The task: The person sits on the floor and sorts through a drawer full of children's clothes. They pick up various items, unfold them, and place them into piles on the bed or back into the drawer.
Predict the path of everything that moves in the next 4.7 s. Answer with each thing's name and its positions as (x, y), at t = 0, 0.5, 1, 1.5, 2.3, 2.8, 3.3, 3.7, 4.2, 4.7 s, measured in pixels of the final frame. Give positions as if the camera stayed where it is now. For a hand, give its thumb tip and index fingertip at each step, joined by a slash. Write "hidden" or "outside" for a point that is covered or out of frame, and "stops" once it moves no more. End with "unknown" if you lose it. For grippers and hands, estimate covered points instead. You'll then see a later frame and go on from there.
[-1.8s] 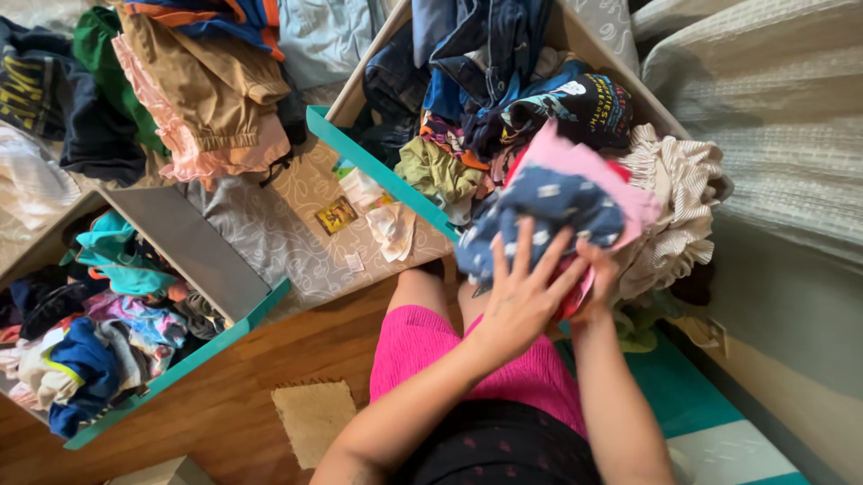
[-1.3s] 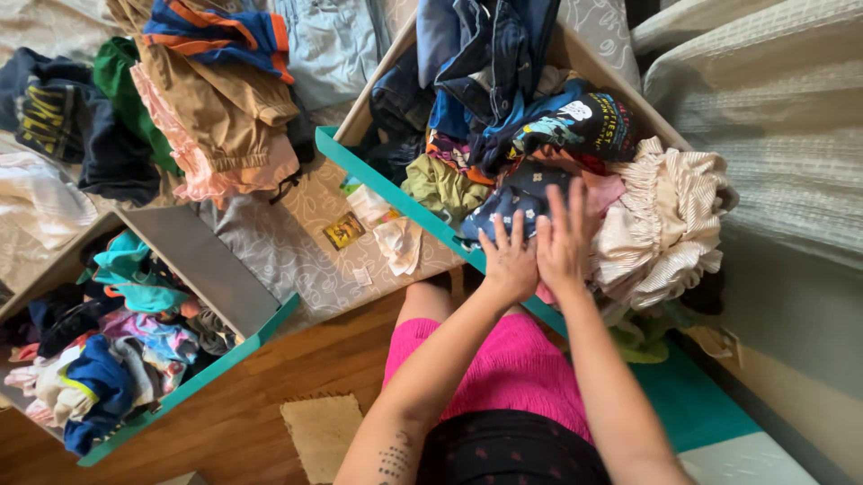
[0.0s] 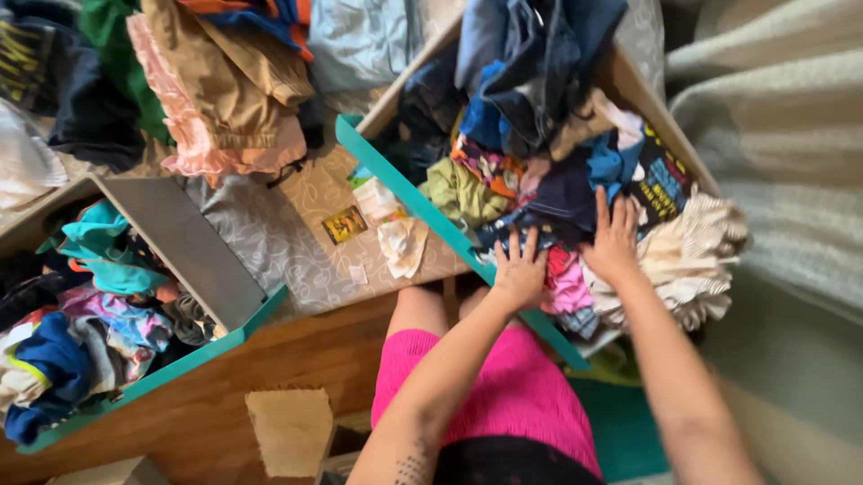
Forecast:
light blue folded garment: (481, 40) (507, 35) (573, 61) (576, 69) (428, 77) (347, 112) (633, 214) (642, 221) (661, 205) (633, 242)
dark navy denim shorts: (550, 61) (579, 40) (669, 98) (671, 98) (608, 167) (750, 224) (559, 189) (563, 198) (592, 187) (558, 232)
folded blue jeans with back pocket: (431, 94) (431, 94) (431, 94) (431, 94) (431, 94) (431, 94) (431, 94) (431, 94) (431, 94) (471, 67)
orange garment: hidden hidden (537, 135) (572, 136) (541, 70) (541, 70) (541, 70) (541, 70) (541, 70) (586, 100)
bright blue garment: (485, 108) (530, 125) (578, 143) (630, 163) (571, 118) (571, 118) (571, 118) (571, 118) (571, 118) (627, 151)
black shirt with colorful lettering: (650, 182) (648, 164) (689, 145) stops
left hand: (552, 290)/(544, 246) (571, 131)/(546, 76) (614, 161)/(629, 136) (623, 189)/(634, 148) (424, 100)/(413, 90) (356, 148)/(339, 135) (618, 251)/(660, 227) (613, 284)/(632, 244) (636, 267)/(660, 231) (462, 110)/(420, 107)
right hand: (577, 241)/(602, 181) (568, 226)/(608, 166) (587, 221)/(602, 181) (664, 97)/(727, 46) (627, 211)/(644, 193) (814, 235)/(814, 214) (664, 224)/(663, 210) (629, 205)/(646, 172) (471, 160)/(472, 126) (536, 189)/(544, 161)

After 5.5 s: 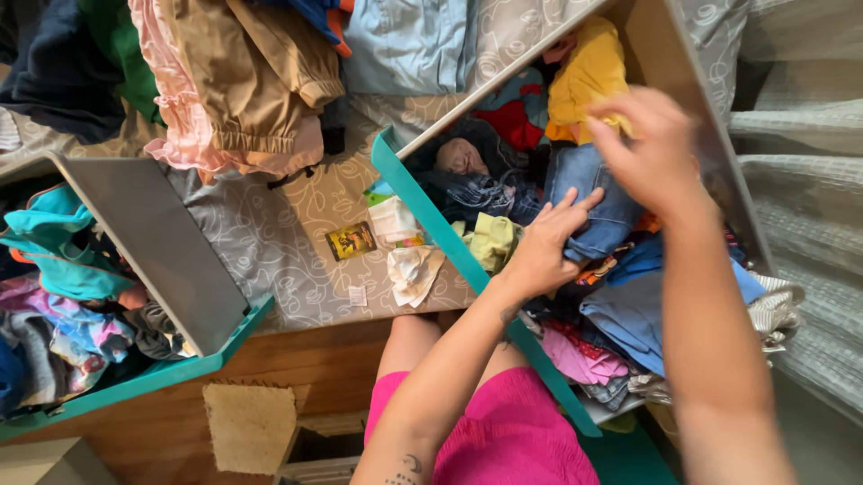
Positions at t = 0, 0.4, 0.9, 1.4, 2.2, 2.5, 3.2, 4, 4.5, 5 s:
folded blue jeans with back pocket: (591, 199) (589, 181) (579, 189) (559, 177) (576, 173) stops
navy heart-print leggings: hidden (561, 51) (561, 51) (561, 51) (552, 71) (590, 52) (576, 98) (461, 270) (438, 281) (435, 287)
yellow garment with pink trim: (591, 78) (640, 79) (661, 104) (644, 103) (653, 112) stops
bundle of denim and olive clothes: (472, 182) (472, 182) (469, 156) (466, 156) (464, 159) (469, 157) (469, 181) stops
left hand: (585, 254)/(597, 208) (580, 230)/(587, 186) (495, 141)/(482, 101) (485, 167)/(483, 144) (499, 183)/(507, 157) (495, 181)/(504, 154) (525, 195)/(506, 119) (421, 252)/(460, 237) (394, 303)/(430, 275) (356, 334)/(373, 315)
right hand: (598, 130)/(602, 123) (593, 121)/(606, 107) (609, 131)/(644, 126) (590, 123)/(616, 113) (547, 87)/(558, 61) (623, 50)/(611, 21) (619, 91)/(598, 51) (453, 360)/(460, 330) (423, 347)/(434, 312) (545, 304)/(534, 276)

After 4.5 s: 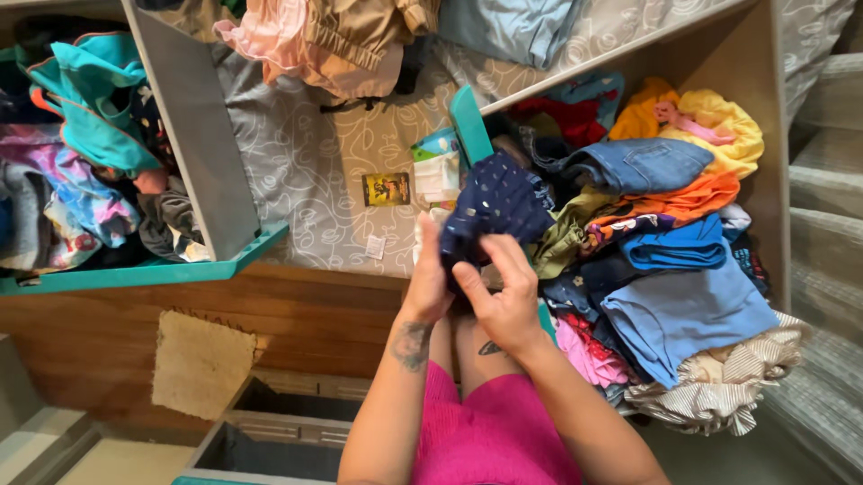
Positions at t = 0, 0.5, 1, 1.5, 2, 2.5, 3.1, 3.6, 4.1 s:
navy heart-print leggings: (496, 209) (485, 218) (568, 253) (591, 241) (586, 241) (612, 293) (615, 298) (587, 271) (582, 269)
left hand: (433, 225)/(473, 213) (376, 251)/(397, 238) (428, 200)/(451, 201) (433, 200)/(436, 175) (405, 152)/(395, 136) (408, 202)/(423, 166) (455, 237)/(473, 173) (454, 227)/(456, 159) (490, 233)/(491, 187)
right hand: (457, 271)/(479, 240) (592, 265)/(588, 237) (702, 298)/(727, 289) (729, 310)/(749, 304) (746, 322)/(759, 303) (814, 392)/(817, 391) (742, 392)/(770, 392) (669, 341)/(691, 334) (646, 327)/(673, 327)

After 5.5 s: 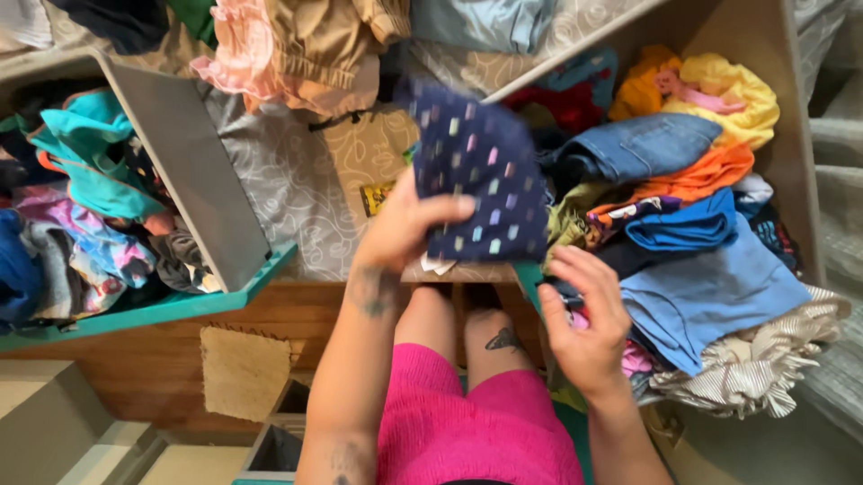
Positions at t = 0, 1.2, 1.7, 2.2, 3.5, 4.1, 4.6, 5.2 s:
folded blue jeans with back pocket: (641, 145) (641, 145) (654, 110) (647, 120) (676, 133) stops
navy heart-print leggings: (479, 175) outside outside outside stops
red printed T-shirt: (560, 105) (560, 105) (560, 105) (560, 105) (560, 105) (572, 112) (574, 98) (572, 121)
teal-blue patterned garment: (589, 71) hidden hidden hidden (616, 140) (656, 27) (667, 35) (667, 35)
left hand: (470, 206)/(469, 149) outside outside (367, 12)/outside (604, 146)/(621, 107) (556, 104)/(562, 75) (581, 131)/(585, 124) (568, 167)/(559, 148)
right hand: (546, 286)/(555, 265) (546, 150)/(551, 137) (548, 83)/(561, 61) (583, 77)/(607, 50) (579, 130)/(573, 89) (685, 35)/(708, 14) (708, 112)/(716, 104) (658, 201)/(669, 180)

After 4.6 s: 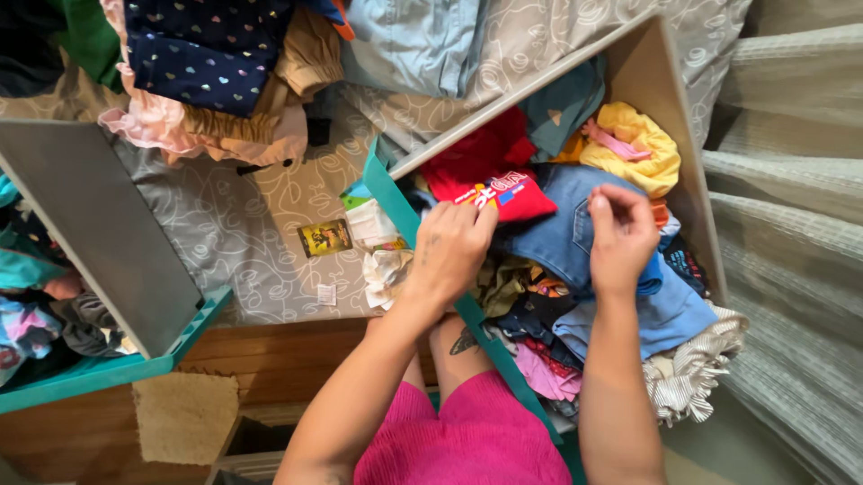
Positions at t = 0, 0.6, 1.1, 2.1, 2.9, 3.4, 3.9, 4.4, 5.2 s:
red printed T-shirt: (488, 168) (480, 220) (526, 176) (594, 326) (585, 324) (581, 322) (581, 325) (581, 320) (580, 317)
left hand: (481, 227)/(484, 221) (467, 267)/(459, 247) (510, 186)/(499, 177) (562, 340)/(529, 265) (555, 361)/(560, 346) (522, 373)/(535, 359) (530, 362)/(507, 331) (579, 358)/(574, 319) (562, 378)/(554, 331)
right hand: (599, 198)/(606, 191) (554, 289)/(562, 271) (536, 292)/(549, 278) (583, 318)/(572, 295) (584, 320)/(573, 292) (585, 323)/(572, 293) (584, 322)/(572, 288) (579, 322)/(566, 285) (588, 328)/(571, 286)

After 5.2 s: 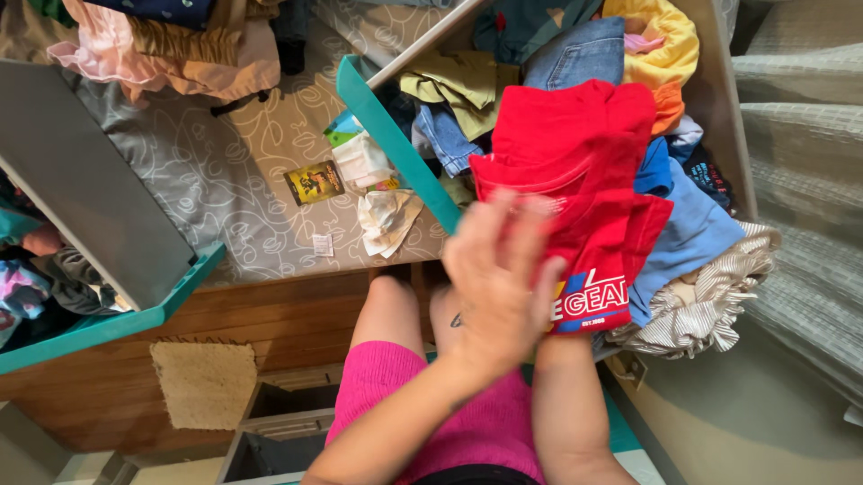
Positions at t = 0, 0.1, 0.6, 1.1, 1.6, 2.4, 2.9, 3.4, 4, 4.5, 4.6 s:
red printed T-shirt: (572, 202) (574, 210) (570, 210) (574, 289) (551, 229) (440, 223) (406, 151) outside stops
bundle of denim and olive clothes: (449, 115) (449, 115) (449, 115) (449, 115) (449, 115) (449, 115) (449, 115) (449, 115) (475, 89) (564, 124) (575, 133)
left hand: (554, 266)/(535, 204) (541, 262)/(486, 196) (523, 288)/(527, 271) outside/(633, 441) (557, 230)/(529, 161) (348, 255)/(330, 206) (149, 19)/(135, 24) (197, 115)/(192, 113) (321, 112)/(312, 109) (488, 188)/(433, 99) (525, 181)/(482, 83)
right hand: (582, 216)/(563, 179) (585, 219)/(566, 180) (595, 222)/(575, 180) (617, 212)/(598, 163) (619, 259)/(593, 196) (460, 254)/(455, 213) (425, 175)/(431, 133) (235, 40)/outside (502, 106)/(505, 72) (598, 195)/(591, 153) (603, 214)/(603, 170)

